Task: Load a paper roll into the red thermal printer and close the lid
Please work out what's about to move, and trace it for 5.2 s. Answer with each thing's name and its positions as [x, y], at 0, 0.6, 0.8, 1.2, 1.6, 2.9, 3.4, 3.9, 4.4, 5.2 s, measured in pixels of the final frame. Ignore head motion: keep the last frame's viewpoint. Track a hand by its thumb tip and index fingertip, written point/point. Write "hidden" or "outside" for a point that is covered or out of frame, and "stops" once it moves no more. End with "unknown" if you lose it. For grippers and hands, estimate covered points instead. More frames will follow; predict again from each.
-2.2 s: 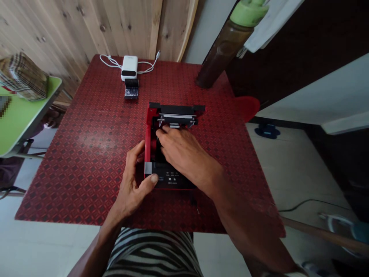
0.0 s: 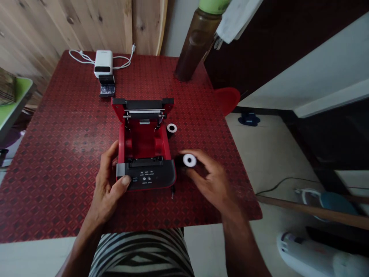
black paper roll with white end: [187, 161] [138, 147] [141, 146] [141, 149] [137, 149] hidden hidden [145, 155] [145, 155] [138, 141]
left hand: [130, 172]/[120, 141] [129, 174]/[119, 142] [128, 173]/[120, 141] [129, 173]/[120, 142] [109, 136]/[110, 118] [122, 156]/[120, 138] [123, 162]/[120, 142] [124, 161]/[120, 140] [122, 163]/[120, 141] [127, 173]/[120, 143]
right hand: [188, 167]/[179, 156] [146, 146]/[139, 151] [148, 142]/[140, 145] [147, 146]/[130, 150] [144, 156]/[140, 168] [153, 173]/[149, 165] [162, 185]/[171, 163] [162, 182]/[168, 165] [165, 187]/[168, 167] [144, 143]/[137, 145]

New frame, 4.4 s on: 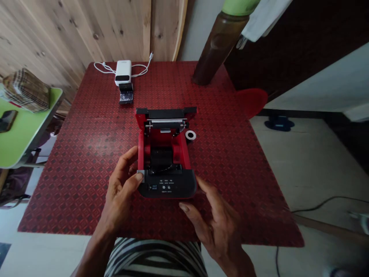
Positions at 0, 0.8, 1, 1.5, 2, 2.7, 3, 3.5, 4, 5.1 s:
black paper roll with white end: [190, 137] [190, 137] [190, 137] [190, 137] [190, 137] [256, 153] [214, 169] [158, 153] [159, 151] [155, 153]
black paper roll with white end: [161, 157] [157, 148] [157, 150] [207, 168] [195, 168] stops
left hand: [142, 170]/[140, 148] [147, 181]/[139, 150] [147, 182]/[138, 150] [148, 181]/[139, 149] [147, 180]/[138, 149] [148, 180]/[138, 150] [149, 181]/[139, 151] [147, 182]/[138, 150] [147, 182]/[138, 151] [135, 153]/[133, 133]
right hand: [186, 199]/[189, 177] [161, 150]/[154, 152] [169, 152]/[160, 153] [201, 172]/[198, 161] [214, 165]/[202, 154] [226, 161]/[223, 145] [197, 191]/[181, 168] [171, 155]/[157, 157] [172, 153]/[160, 154] [172, 167]/[161, 171]

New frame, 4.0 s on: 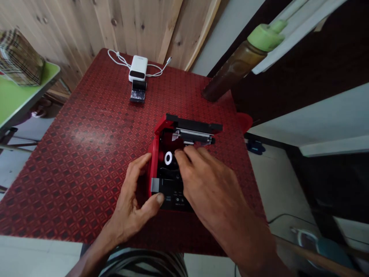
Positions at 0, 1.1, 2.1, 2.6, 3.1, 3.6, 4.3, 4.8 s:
black paper roll with white end: [172, 159] [177, 163] hidden hidden hidden hidden [180, 166] [171, 157]
left hand: [162, 191]/[152, 155] [161, 161]/[153, 136] [166, 168]/[155, 146] [163, 171]/[154, 148] [158, 177]/[153, 155] stops
right hand: [187, 163]/[172, 162] [193, 180]/[181, 183] [194, 194]/[184, 186] [198, 197]/[194, 185] [192, 209]/[207, 191] [195, 208]/[210, 189] [197, 173]/[185, 168] [175, 151]/[162, 147]

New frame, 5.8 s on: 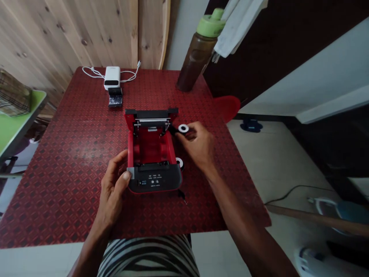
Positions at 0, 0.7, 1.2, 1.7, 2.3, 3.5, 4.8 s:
black paper roll with white end: [182, 130] [175, 139] stops
black paper roll with white end: [179, 163] [180, 164] [189, 158] [141, 152] [138, 154] hidden hidden
left hand: [128, 169]/[128, 152] [129, 168]/[129, 152] [130, 169]/[130, 153] [129, 170]/[130, 153] [128, 169]/[131, 154] [137, 158]/[132, 139] [131, 166]/[128, 146]
right hand: [176, 133]/[182, 131] [185, 165]/[181, 159] [193, 165]/[184, 152] [155, 150]/[147, 154] [157, 158]/[137, 166] [158, 173]/[157, 176] [168, 190]/[175, 172]

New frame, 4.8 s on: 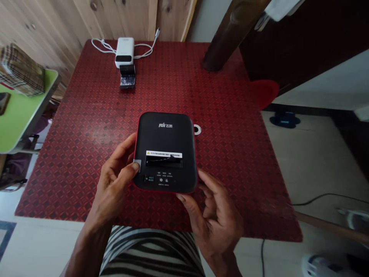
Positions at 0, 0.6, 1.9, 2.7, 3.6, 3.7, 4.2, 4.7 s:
black paper roll with white end: [197, 130] [197, 130] [197, 130] [197, 130] [289, 139] [298, 150] [160, 143] [164, 142]
black paper roll with white end: hidden [162, 146] [183, 143] [197, 162] [200, 162] stops
left hand: [142, 158]/[139, 134] [138, 160]/[137, 135] [141, 167]/[136, 137] stops
right hand: [182, 189]/[194, 171] [206, 177]/[201, 163] [185, 149]/[182, 143] [210, 174]/[201, 159] [248, 152]/[259, 131] [263, 166]/[262, 136] [168, 148]/[163, 142] [165, 144]/[158, 142]

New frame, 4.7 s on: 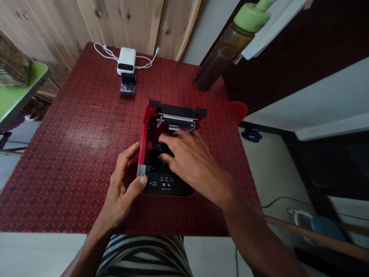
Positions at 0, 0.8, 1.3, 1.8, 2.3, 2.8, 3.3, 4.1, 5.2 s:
black paper roll with white end: [163, 149] [164, 153] hidden hidden hidden hidden [165, 150] [161, 146] [192, 138]
left hand: [145, 173]/[139, 144] [148, 138]/[138, 109] [152, 153]/[142, 139] [149, 155]/[143, 135] [143, 165]/[140, 143] [144, 163]/[142, 143] [142, 165]/[141, 143] [137, 166]/[140, 144] [139, 166]/[138, 144]
right hand: [164, 151]/[157, 149] [173, 167]/[160, 175] [175, 179]/[163, 178] [169, 180]/[162, 174] [184, 193]/[193, 176] [176, 193]/[208, 172] [179, 194]/[200, 172] [162, 143]/[152, 145] [183, 138]/[192, 138]

